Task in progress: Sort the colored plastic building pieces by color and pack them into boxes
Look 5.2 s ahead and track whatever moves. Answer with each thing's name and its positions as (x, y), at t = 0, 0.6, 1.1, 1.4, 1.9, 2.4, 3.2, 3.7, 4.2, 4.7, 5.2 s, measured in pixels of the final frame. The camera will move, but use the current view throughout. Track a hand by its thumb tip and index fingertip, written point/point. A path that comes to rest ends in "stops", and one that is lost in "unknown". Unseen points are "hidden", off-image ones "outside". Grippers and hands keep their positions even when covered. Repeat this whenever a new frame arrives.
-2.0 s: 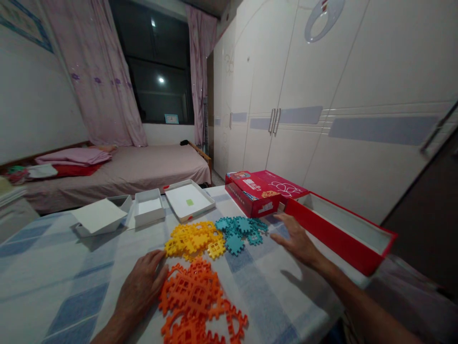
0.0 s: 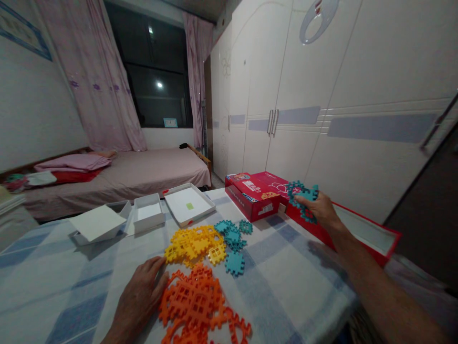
bunch of teal building pieces: (301, 200) (329, 222) (329, 222) (329, 222) hidden hidden hidden hidden hidden hidden hidden
bunch of teal building pieces: (229, 232) (229, 232) (227, 231) (234, 233) (291, 197) (345, 227) hidden hidden hidden hidden hidden
pair of teal building pieces: (235, 262) (235, 262) (235, 262) (235, 262) (235, 262) (235, 262) (233, 263) (236, 262) (332, 214) hidden hidden
patterned white box lid: (188, 204) (188, 204) (188, 204) (188, 204) (188, 204) (188, 204) (188, 204) (188, 204) (188, 204) (184, 203) (187, 189)
right hand: (296, 195)/(300, 199) (258, 218)/(255, 209) (227, 244)/(221, 225) (234, 239)/(230, 228) (286, 198)/(288, 192) (296, 204)/(293, 201) (236, 259)/(236, 257) (235, 273)/(228, 256) (320, 187)/(326, 183) (206, 219)/(196, 212) (209, 194)/(211, 192)

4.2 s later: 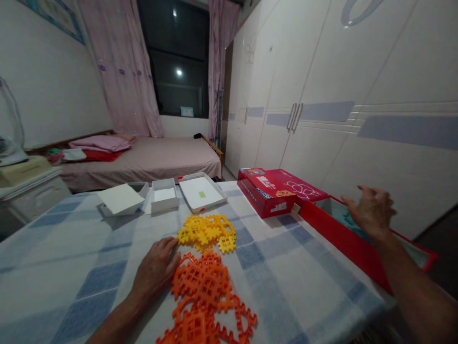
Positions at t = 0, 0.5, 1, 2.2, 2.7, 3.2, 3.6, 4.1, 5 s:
patterned white box lid: (201, 192) (198, 190) (202, 177) (371, 226) (367, 226) (360, 228) stops
small white box: (164, 196) (164, 196) (164, 196) (164, 196) (164, 196) (164, 196) (164, 196) (163, 194) (249, 210)
left hand: (178, 252)/(180, 243) (176, 252)/(180, 242) (176, 251)/(180, 242) (177, 250)/(178, 242) (178, 251)/(179, 242) (176, 253)/(182, 243) (169, 231)/(172, 220) (162, 203)/(164, 203) (246, 225)/(245, 227)
right hand: (344, 191)/(351, 186) (218, 208)/(208, 200) (224, 184)/(225, 183) (431, 244)/(438, 268) unknown

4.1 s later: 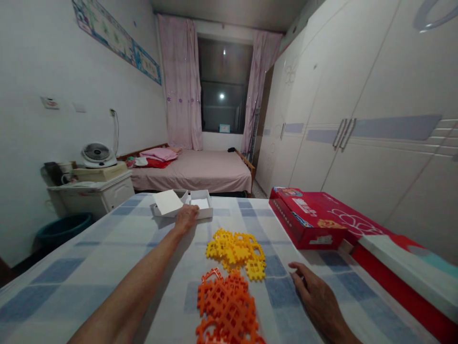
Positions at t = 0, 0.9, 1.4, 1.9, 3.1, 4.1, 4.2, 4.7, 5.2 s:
small white box: (199, 204) (284, 237) (355, 288) (363, 290) stops
large bunch of yellow building pieces: (235, 250) (235, 250) (235, 250) (235, 250) (233, 247) (349, 269) (363, 272) (358, 276) (353, 271)
left hand: (197, 212)/(199, 212) (279, 254)/(277, 256) (242, 261)/(249, 247) (211, 250)/(214, 244) (218, 256)/(221, 247) (215, 259)/(222, 250) (215, 258)/(221, 250) (213, 267)/(221, 260) (212, 268)/(221, 260)
right hand: (295, 273)/(288, 267) (315, 255)/(306, 250) (401, 305)/(389, 296) (381, 310)/(383, 288) (240, 251)/(237, 229) unknown

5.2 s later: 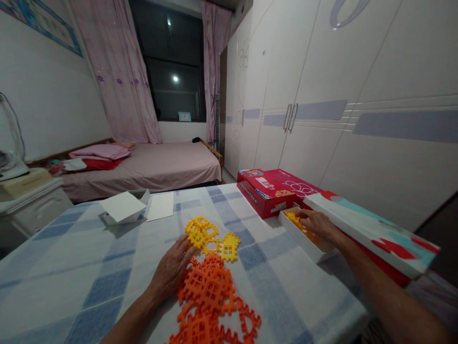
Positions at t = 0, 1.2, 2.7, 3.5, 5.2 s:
yellow window building pieces: (230, 247) (230, 247) (237, 245) (309, 219) hidden
small bunch of yellow building pieces: (205, 227) (205, 227) (205, 227) (205, 227) (252, 208)
left hand: (189, 258)/(197, 248) (192, 249)/(195, 241) (186, 249)/(191, 239) stops
right hand: (303, 219)/(294, 216) (295, 217)/(294, 221) (233, 250)/(228, 240) (304, 215)/(301, 214) (243, 216)/(241, 216)

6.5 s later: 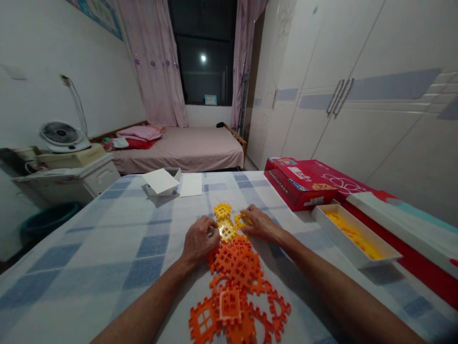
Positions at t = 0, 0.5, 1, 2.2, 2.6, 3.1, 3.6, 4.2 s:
small bunch of yellow building pieces: (228, 229) (226, 228) (224, 227) hidden (363, 223) (355, 230) (342, 219) hidden
left hand: (215, 230)/(217, 231) (219, 230)/(220, 223) (222, 231)/(221, 219) stops
right hand: (243, 230)/(239, 216) (232, 220)/(233, 225) (223, 232)/(227, 218) unknown

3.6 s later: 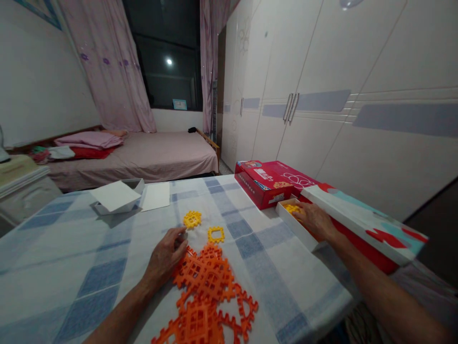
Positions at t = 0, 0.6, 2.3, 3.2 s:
pair of yellow building pieces: (216, 234) (215, 233) (314, 225) hidden
right hand: (296, 210)/(295, 205) (219, 242)/(212, 230) (317, 225)/(310, 217) (253, 224)/(248, 224)

